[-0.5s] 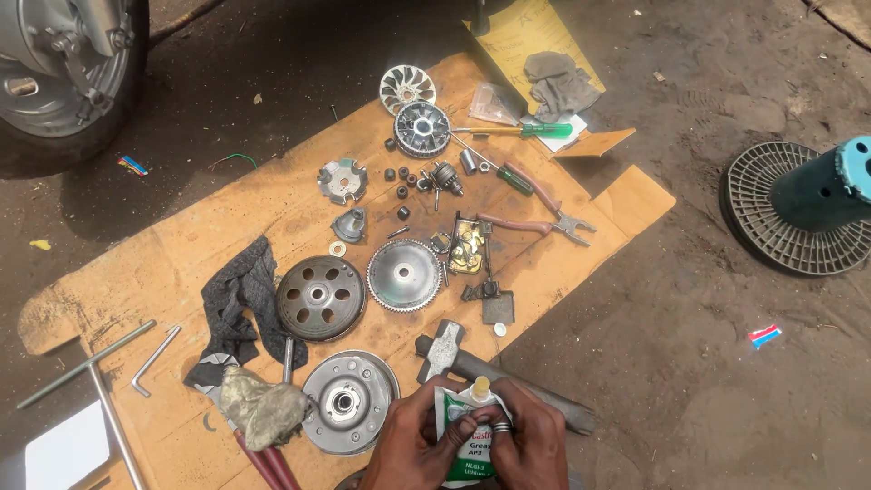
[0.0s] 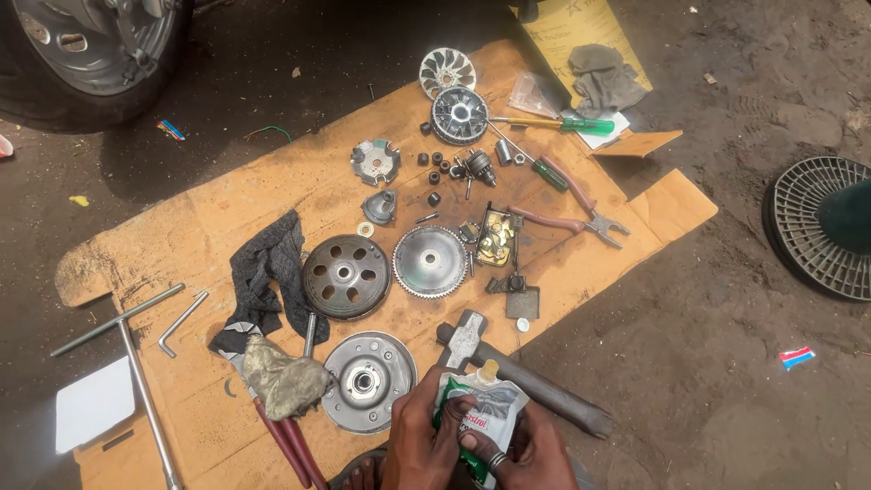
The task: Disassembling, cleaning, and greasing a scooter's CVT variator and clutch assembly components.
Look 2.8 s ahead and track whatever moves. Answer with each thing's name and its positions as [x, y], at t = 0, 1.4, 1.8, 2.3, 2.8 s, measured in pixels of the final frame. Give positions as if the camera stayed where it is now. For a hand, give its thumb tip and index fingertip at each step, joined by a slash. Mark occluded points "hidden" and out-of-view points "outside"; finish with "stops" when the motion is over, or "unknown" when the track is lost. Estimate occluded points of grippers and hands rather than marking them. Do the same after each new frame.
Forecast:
white and green grease pouch: [479, 419] [475, 443] [481, 445] [479, 441] [468, 402]
left hand: [464, 384]/[460, 381] [458, 407]/[441, 383] [454, 416]/[456, 402] [449, 415]/[456, 405] [454, 367]/[455, 354]
right hand: [469, 430]/[478, 386] [486, 429]/[486, 407] [496, 434]/[486, 416] [483, 422]/[493, 375] [514, 406]/[522, 350]

